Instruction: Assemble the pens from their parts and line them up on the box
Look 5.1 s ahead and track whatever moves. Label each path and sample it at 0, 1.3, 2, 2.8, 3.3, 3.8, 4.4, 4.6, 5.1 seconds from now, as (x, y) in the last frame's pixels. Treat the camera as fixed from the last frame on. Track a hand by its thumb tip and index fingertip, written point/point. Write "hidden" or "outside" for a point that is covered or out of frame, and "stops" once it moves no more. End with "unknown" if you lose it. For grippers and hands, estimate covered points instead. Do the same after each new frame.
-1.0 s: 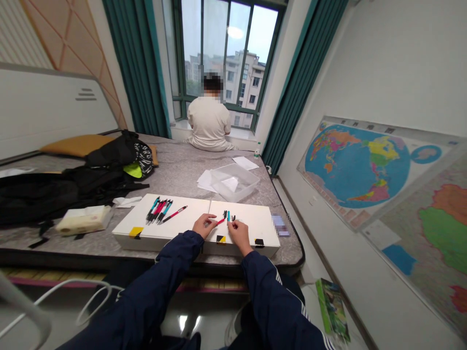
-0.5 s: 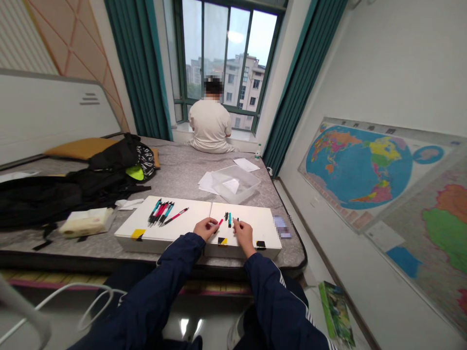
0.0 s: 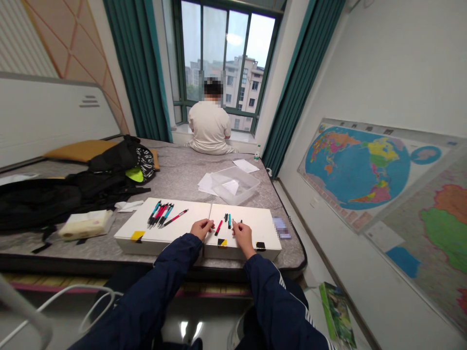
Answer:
red pen with black grip: (175, 218) (185, 217) (223, 223) (227, 225) (227, 226) (227, 226) (226, 226) (226, 227) (202, 222)
left hand: (213, 221)/(214, 228) (184, 218)/(181, 219) (223, 225)/(226, 224) (230, 226)/(228, 226) (227, 228)/(226, 225) (227, 230)/(227, 224) (227, 230)/(227, 225) (226, 227)/(224, 228) (201, 223)/(203, 220)

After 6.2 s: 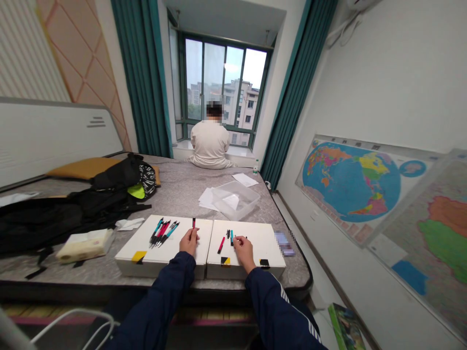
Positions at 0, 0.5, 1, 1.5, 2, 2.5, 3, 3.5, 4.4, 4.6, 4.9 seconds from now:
red pen with black grip: (193, 227) (187, 229) (203, 231) (219, 237) (226, 237) (225, 238) stops
left hand: (197, 229)/(200, 230) (190, 233)/(189, 226) (201, 232)/(200, 229) (217, 234)/(212, 233) (228, 235)/(225, 234) (219, 236)/(217, 233) (216, 237)/(214, 241) (214, 236)/(211, 244) (214, 236)/(211, 242) (214, 236)/(211, 243) (216, 241)/(213, 237)

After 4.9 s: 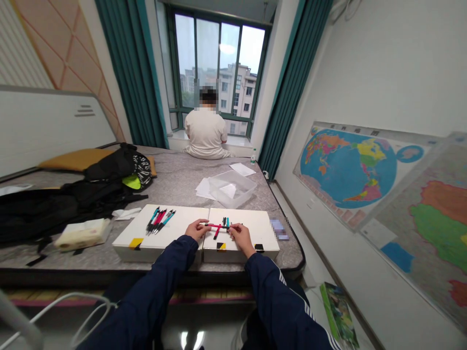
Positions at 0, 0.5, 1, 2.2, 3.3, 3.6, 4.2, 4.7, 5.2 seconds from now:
left hand: (212, 227)/(209, 224) (205, 219)/(203, 226) (207, 221)/(205, 225) (210, 224)/(206, 233) (210, 224)/(208, 233) (211, 224)/(208, 233) (209, 224)/(206, 234) (215, 231)/(212, 226) (210, 224)/(206, 234)

